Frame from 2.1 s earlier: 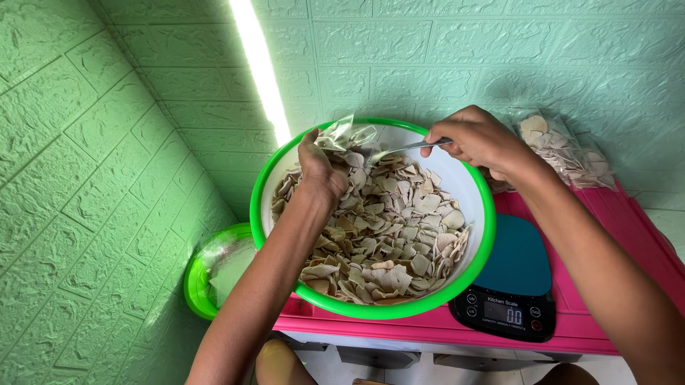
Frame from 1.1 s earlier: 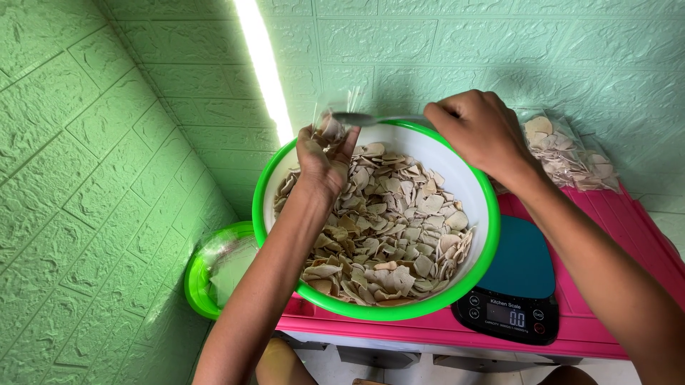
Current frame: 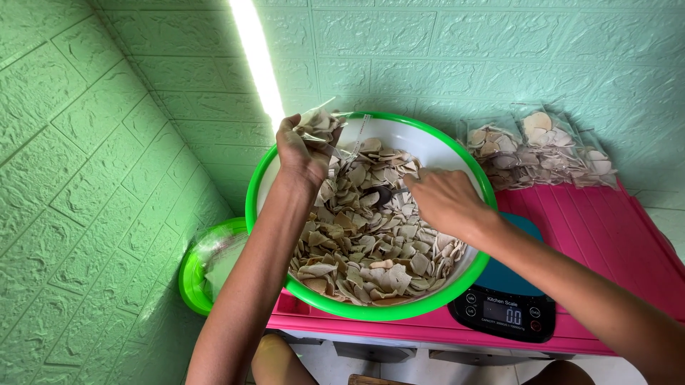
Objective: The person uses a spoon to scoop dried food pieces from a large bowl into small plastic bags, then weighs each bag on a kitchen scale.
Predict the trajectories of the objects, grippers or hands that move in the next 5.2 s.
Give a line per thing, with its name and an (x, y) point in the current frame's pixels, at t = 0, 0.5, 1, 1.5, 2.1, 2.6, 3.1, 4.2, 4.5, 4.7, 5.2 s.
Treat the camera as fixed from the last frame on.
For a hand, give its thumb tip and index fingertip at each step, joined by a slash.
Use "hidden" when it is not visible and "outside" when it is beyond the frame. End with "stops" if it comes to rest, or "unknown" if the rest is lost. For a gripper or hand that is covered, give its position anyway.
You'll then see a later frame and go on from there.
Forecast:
metal spoon: (402, 190) (401, 185) (403, 184) (384, 190) (400, 192) (393, 205) (393, 201) (395, 131) (380, 129) (389, 111) (408, 164)
small clear plastic bag of dried pieces: (326, 130) (330, 133) (338, 134) (337, 134) (339, 133) (340, 135) (337, 137) (341, 137) (337, 139) (334, 136) (330, 125)
left hand: (299, 114)/(315, 116) (305, 117)/(323, 121) (310, 116)/(327, 122) (311, 116)/(329, 121) (314, 113)/(332, 120) (315, 114)/(335, 118) (310, 116)/(327, 115) (311, 120)/(313, 135) (308, 125)/(311, 138) (305, 120)/(314, 132) (300, 112)/(311, 127)
right hand: (427, 199)/(414, 187) (434, 183)/(407, 178) (418, 178)/(413, 179) (406, 187)/(401, 184) (415, 178)/(402, 193) (411, 190)/(392, 206) (411, 186)/(393, 208) (409, 137)/(393, 123) (414, 131)/(392, 127) (427, 129)/(411, 119) (424, 167)/(407, 167)

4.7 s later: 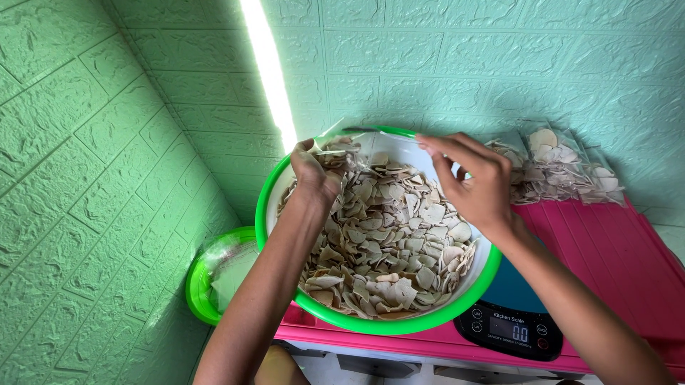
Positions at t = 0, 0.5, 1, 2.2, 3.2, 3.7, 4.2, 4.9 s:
metal spoon: (394, 132) (412, 182) (418, 208) (405, 209) (416, 197) (417, 199) (402, 202) (393, 212)
left hand: (313, 137)/(321, 149) (307, 130)/(318, 144) (311, 132)/(331, 134) (317, 124)/(335, 135) stops
right hand: (431, 149)/(415, 140) (428, 185)/(412, 185) (442, 205)/(430, 213) (420, 195)/(423, 214) (433, 181)/(443, 196) (430, 184)/(441, 199) (413, 181)/(425, 199) (407, 199)/(412, 217)

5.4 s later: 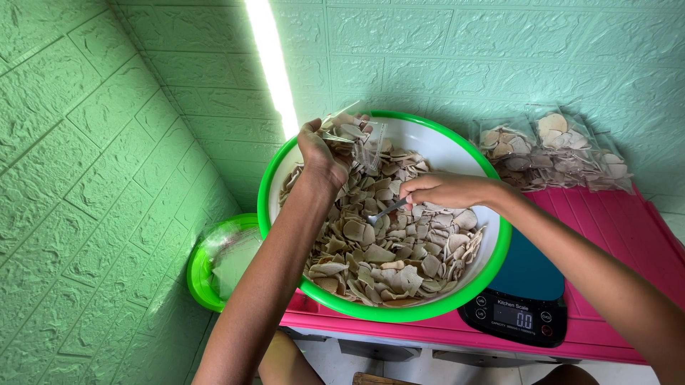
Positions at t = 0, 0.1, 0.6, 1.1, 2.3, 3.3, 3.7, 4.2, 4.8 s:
metal spoon: (393, 207) (395, 208) (391, 209) (394, 202) (410, 119) (413, 203) stops
small clear plastic bag of dried pieces: (350, 136) (350, 135) (350, 133) (347, 135) (358, 131) (343, 105) (344, 86) (378, 104) (381, 106)
left hand: (322, 104)/(343, 114) (323, 104)/(342, 113) (320, 104)/(348, 111) (318, 105)/(342, 115) (315, 123)/(334, 131) (304, 107)/(321, 97) (327, 101)/(336, 96) (373, 109)/(342, 89) (402, 113)/(382, 104)
right hand: (409, 195)/(411, 211) (414, 192)/(418, 211) (409, 200)/(407, 215) (411, 185)/(416, 203) (432, 119)/(425, 129) (397, 158)/(390, 151) (355, 97)/(358, 88) (390, 98)/(388, 94) (390, 89)/(391, 74)

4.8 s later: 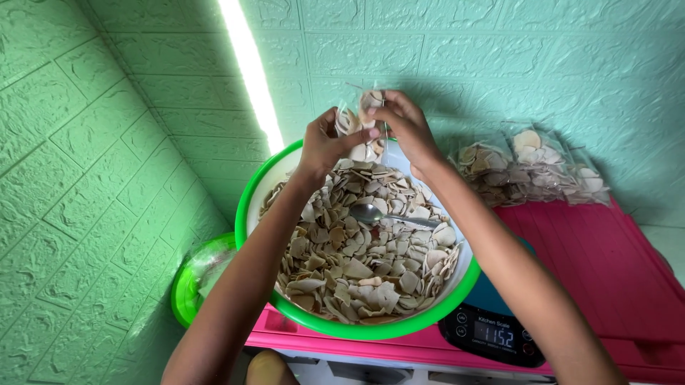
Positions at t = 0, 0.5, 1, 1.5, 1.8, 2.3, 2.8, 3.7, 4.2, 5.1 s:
small clear plastic bag of dried pieces: (361, 125) (357, 130) (355, 116) (361, 109) (356, 112) (359, 115) (355, 116) (365, 117) (366, 119) (538, 192)
left hand: (381, 132)/(362, 123) (354, 102)/(349, 98) (356, 107)/(338, 74) (361, 124)/(347, 100) (363, 123)/(350, 99) (363, 124)/(352, 97) (359, 110)/(352, 93) (369, 119)/(351, 92) (374, 126)/(361, 110) (367, 122)/(372, 132)
right hand: (369, 109)/(371, 94) (363, 109)/(361, 95) (355, 128)/(361, 109) (352, 141)/(359, 126) (353, 138)/(358, 125) (353, 147)/(363, 153) (356, 130)/(359, 126) (375, 112)/(379, 96) (382, 103)/(382, 91) (553, 160)/(546, 156)

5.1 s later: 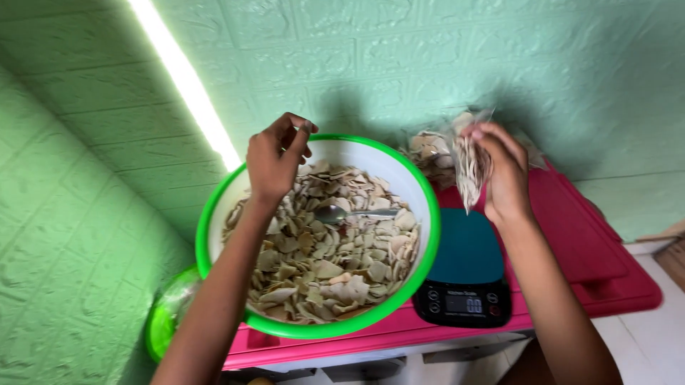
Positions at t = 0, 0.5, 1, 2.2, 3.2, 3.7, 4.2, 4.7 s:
metal spoon: (355, 214) (355, 214) (355, 214) (355, 214) (355, 214) (355, 214) (354, 211) (377, 154)
small clear plastic bag of dried pieces: (470, 160) (474, 246) (470, 251) (470, 251) (384, 138) (320, 138) (318, 151) (295, 148)
left hand: (307, 123)/(314, 131) (336, 145)/(337, 153) (336, 148)/(337, 157) (336, 143)/(335, 152) (338, 127)/(366, 146) (314, 122)/(319, 134) (314, 123)/(321, 148) (285, 121)/(284, 146)
right hand: (476, 131)/(470, 128) (464, 225)/(452, 223) (458, 232)/(448, 220) (453, 217)/(454, 213) (428, 121)/(427, 126) (357, 187)/(352, 195) (367, 210)/(369, 209) (394, 137)/(387, 145)

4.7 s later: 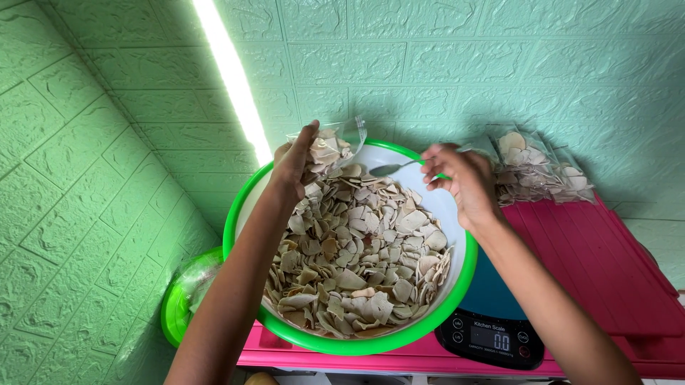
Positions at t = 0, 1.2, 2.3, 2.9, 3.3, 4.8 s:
metal spoon: (412, 164) (401, 161) (381, 238) stops
small clear plastic bag of dried pieces: (330, 149) (357, 172) (323, 132) (405, 153) (541, 195) (502, 286)
left hand: (323, 120)/(317, 145) (351, 138)/(347, 166) (303, 119)/(320, 130) (392, 167)/(383, 140) (374, 174)/(382, 163) (385, 201)/(387, 200)
right hand: (434, 149)/(425, 156) (424, 152)/(406, 161) (381, 201)/(380, 199) (440, 143)/(433, 132) (550, 159)/(543, 135) (486, 232)/(488, 237)

